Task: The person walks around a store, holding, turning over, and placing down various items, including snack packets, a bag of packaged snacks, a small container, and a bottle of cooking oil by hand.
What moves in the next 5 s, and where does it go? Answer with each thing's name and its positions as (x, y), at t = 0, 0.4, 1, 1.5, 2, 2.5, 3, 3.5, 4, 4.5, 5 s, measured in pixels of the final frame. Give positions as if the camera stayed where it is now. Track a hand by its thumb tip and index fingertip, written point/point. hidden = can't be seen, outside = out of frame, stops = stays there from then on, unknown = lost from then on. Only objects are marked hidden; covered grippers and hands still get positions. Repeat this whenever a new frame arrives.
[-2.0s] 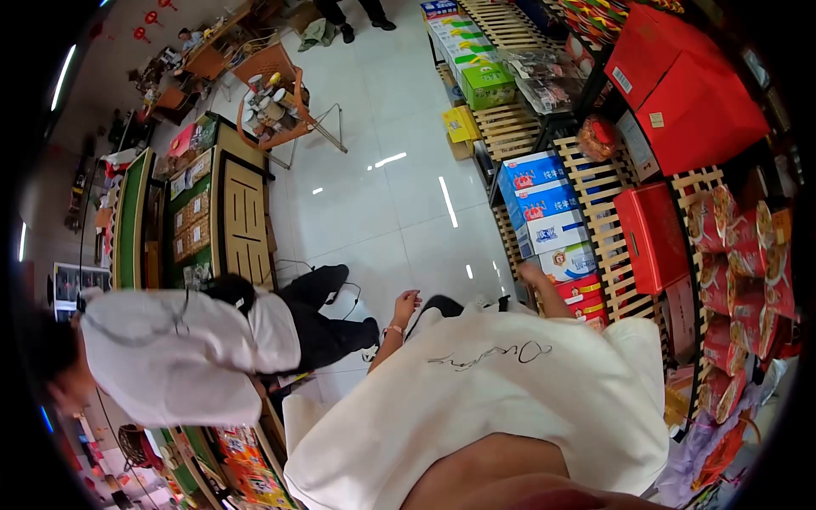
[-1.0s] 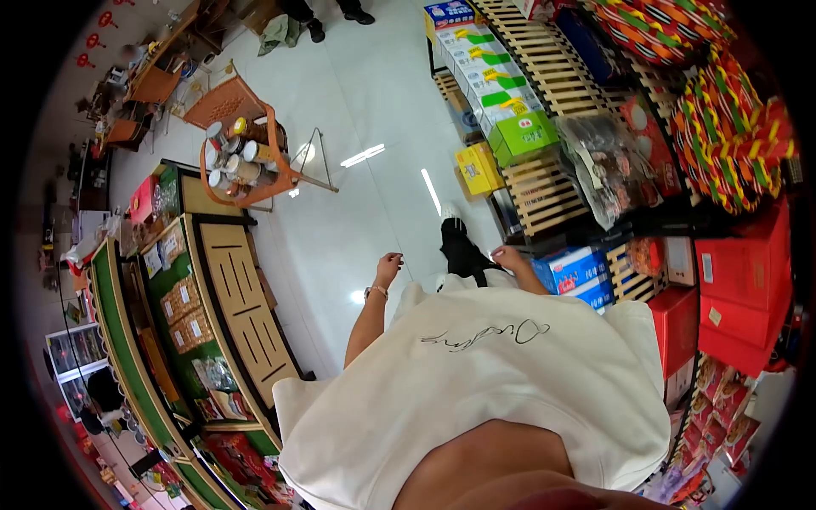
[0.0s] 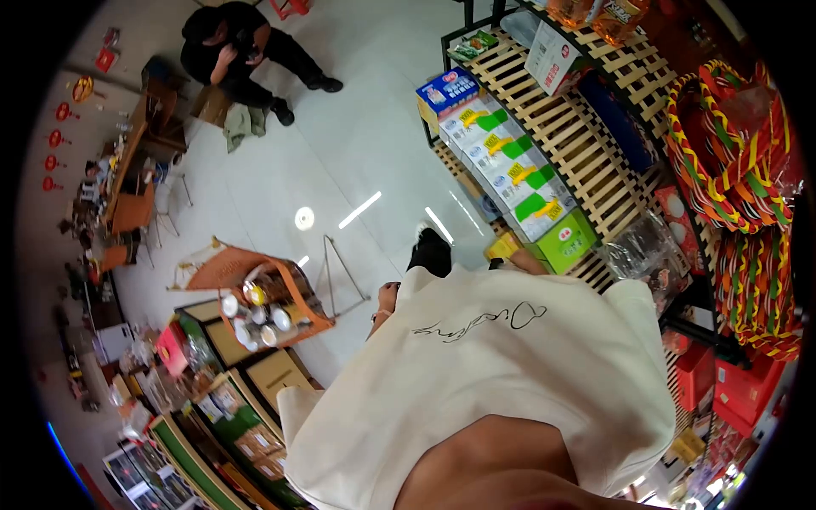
green snack packet: (473, 46) (473, 46) (473, 46) (473, 46) (476, 55) (423, 82) (375, 98) (397, 266) (487, 396) (527, 442) (566, 494)
left hand: (395, 283)/(397, 283) (357, 216)/(361, 217) (411, 104)/(414, 109) (448, 55)/(448, 58) (456, 50)/(453, 54) (420, 78)/(415, 85) (392, 138)/(396, 155) (368, 245)/(375, 258) (469, 388)/(463, 386) (517, 441)/(512, 438) (555, 496)/(553, 492)
right hand: (508, 259)/(510, 256) (473, 186)/(475, 191) (458, 86)/(458, 89) (471, 53)/(468, 70) (458, 52)/(454, 58) (405, 80)/(409, 81) (251, 37)/(266, 36) (77, 182)/(94, 163) (340, 502)/(319, 468) outside outside

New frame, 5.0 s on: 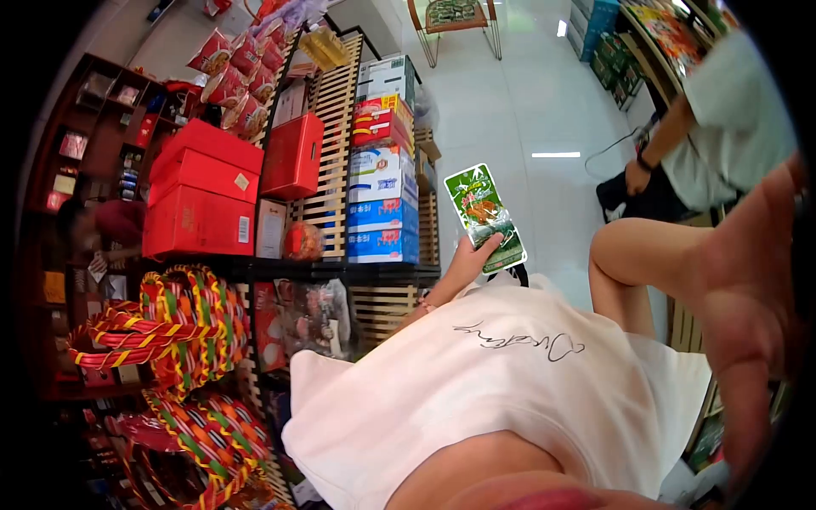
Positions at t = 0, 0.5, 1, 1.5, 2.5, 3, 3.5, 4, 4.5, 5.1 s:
green snack packet: (485, 217) (485, 138) (448, 44) (457, 24) outside outside outside outside (461, 14) (458, 17)
left hand: (500, 238)/(502, 234) (499, 143)/(501, 143) (455, 39)/(457, 43) (460, 13)/(462, 18) outside unknown

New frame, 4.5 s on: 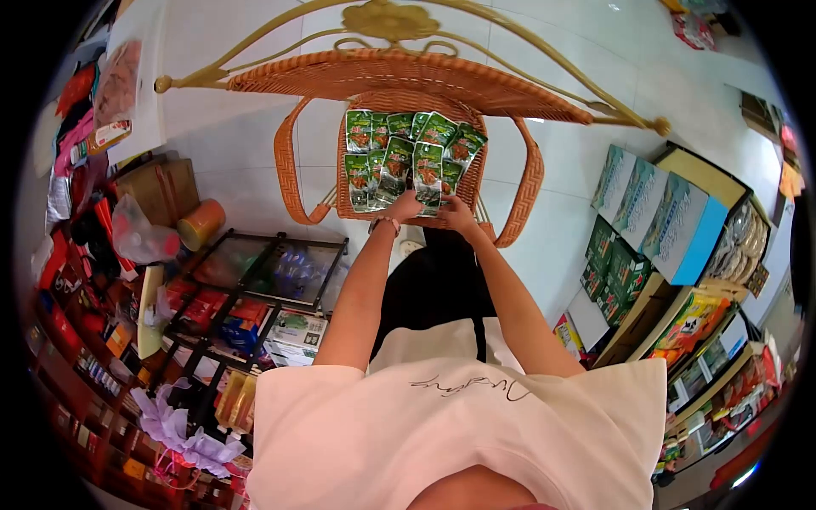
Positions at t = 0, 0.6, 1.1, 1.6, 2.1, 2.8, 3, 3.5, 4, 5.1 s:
clear bag of dark snack sticks: hidden hidden hidden hidden (317, 453) (317, 453) (317, 453) (317, 453) (317, 453) (323, 472)
left hand: (424, 206)/(415, 197) (371, 299)/(372, 295) (430, 385)/(433, 380) (447, 394)/(450, 389) (396, 423)/(395, 418) (416, 430)/(417, 426) (411, 440)/(411, 436) (405, 436)/(406, 433) (365, 459)/(366, 454) (334, 482)/(332, 481)
right hand: (438, 213)/(441, 199) (455, 255)/(460, 249) (423, 309)/(425, 303) (363, 352)/(366, 349) (319, 411)/(322, 410) (329, 425)/(320, 421) (328, 426)/(318, 423) (330, 435)/(323, 432) (340, 446)/(342, 443) (322, 478)/(323, 476)

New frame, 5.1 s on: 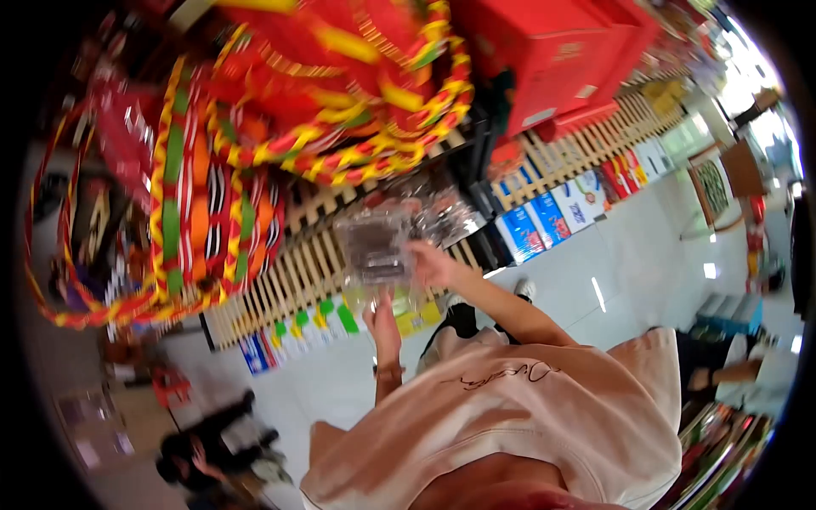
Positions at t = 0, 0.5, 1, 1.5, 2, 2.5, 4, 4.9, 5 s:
clear bag of dark snack sticks: (376, 251) (593, 260) (703, 351) (699, 341) (740, 281) (748, 245) (728, 186) (708, 179) (707, 178)
left hand: (384, 298)/(382, 289) (567, 320)/(568, 311) (703, 373)/(715, 334) (713, 353)/(718, 326) (753, 281)/(752, 263) (761, 240)/(758, 226) (740, 178)/(736, 175) (717, 169)/(712, 168) (718, 167)/(714, 167)
right hand: (410, 240)/(393, 248) (631, 293)/(614, 273) (711, 382)/(715, 366) (717, 369)/(717, 355) (761, 300)/(758, 294) (769, 258)/(765, 255) (744, 187)/(740, 192) (723, 188)/(721, 192) (725, 191)/(723, 194)

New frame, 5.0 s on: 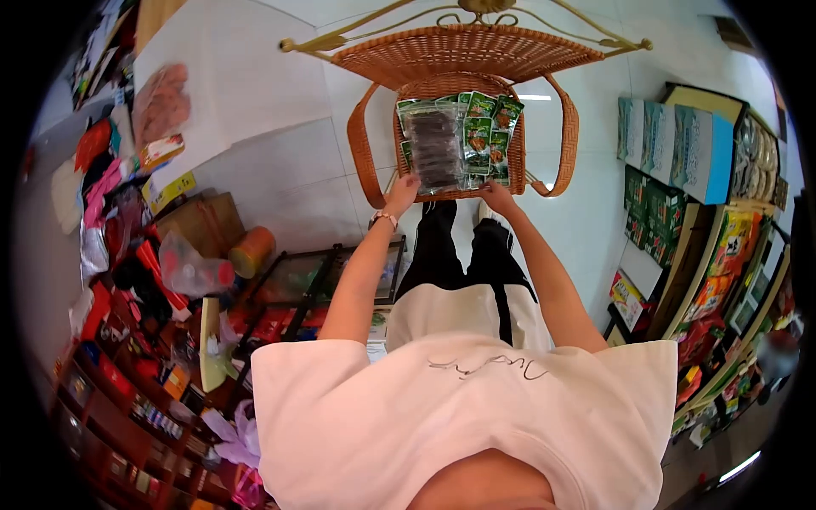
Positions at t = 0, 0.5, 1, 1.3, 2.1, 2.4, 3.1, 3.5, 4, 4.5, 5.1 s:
bag of duck wings with cream and red label: (398, 461) (398, 461) (398, 461) (398, 461) (398, 461) (398, 461) (398, 461) (398, 461) (398, 461) (400, 467) (416, 470)
left hand: (418, 181)/(415, 175) (407, 255)/(407, 248) (527, 338)/(529, 332) (548, 351)/(546, 345) (558, 366)/(557, 360) (535, 390)/(535, 384) (519, 407)/(519, 404) (492, 441)/(491, 438) (446, 470)/(444, 465) (424, 467)/(423, 461) (430, 466)/(431, 462)
right hand: (479, 191)/(484, 185) (540, 199)/(541, 193) (525, 183)/(524, 179) (470, 284)/(469, 275) (491, 310)/(486, 308) (459, 359)/(457, 355) (451, 402)/(451, 399) (445, 443)/(445, 440) (422, 468)/(421, 460) (413, 473)/(413, 469) (434, 486)/(436, 484)

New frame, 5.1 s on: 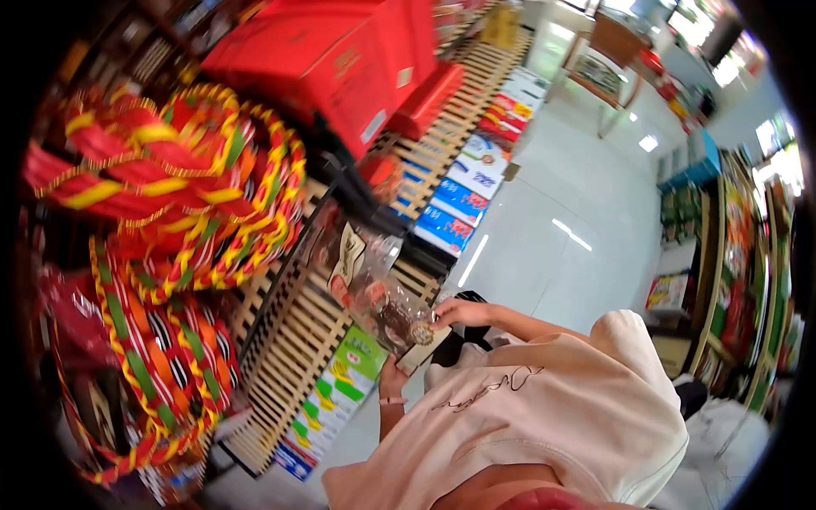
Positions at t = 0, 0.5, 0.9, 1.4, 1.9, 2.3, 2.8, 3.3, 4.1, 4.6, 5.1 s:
bag of duck wings with cream and red label: (383, 293) (482, 257) (619, 216) (652, 201) (628, 111) (610, 101) (622, 82) (646, 69) (633, 41) (624, 35) (625, 34)
left hand: (390, 349)/(400, 341) (472, 325)/(476, 312) (610, 277)/(610, 256) (653, 237)/(648, 225) (626, 131)/(621, 128) (613, 105)/(606, 106) (624, 84)/(620, 87) (652, 67)/(649, 70) (633, 37)/(631, 41) (625, 27)/(624, 32) (628, 25)/(626, 30)
right hand: (435, 326)/(438, 330) (556, 328)/(554, 333) (655, 293)/(650, 267) (676, 256)/(669, 240) (661, 142)/(652, 139) (639, 120)/(631, 120) (647, 98)/(640, 100) (664, 85)/(658, 88) (649, 46)/(645, 49) (638, 39)/(635, 42) (640, 37)/(638, 46)

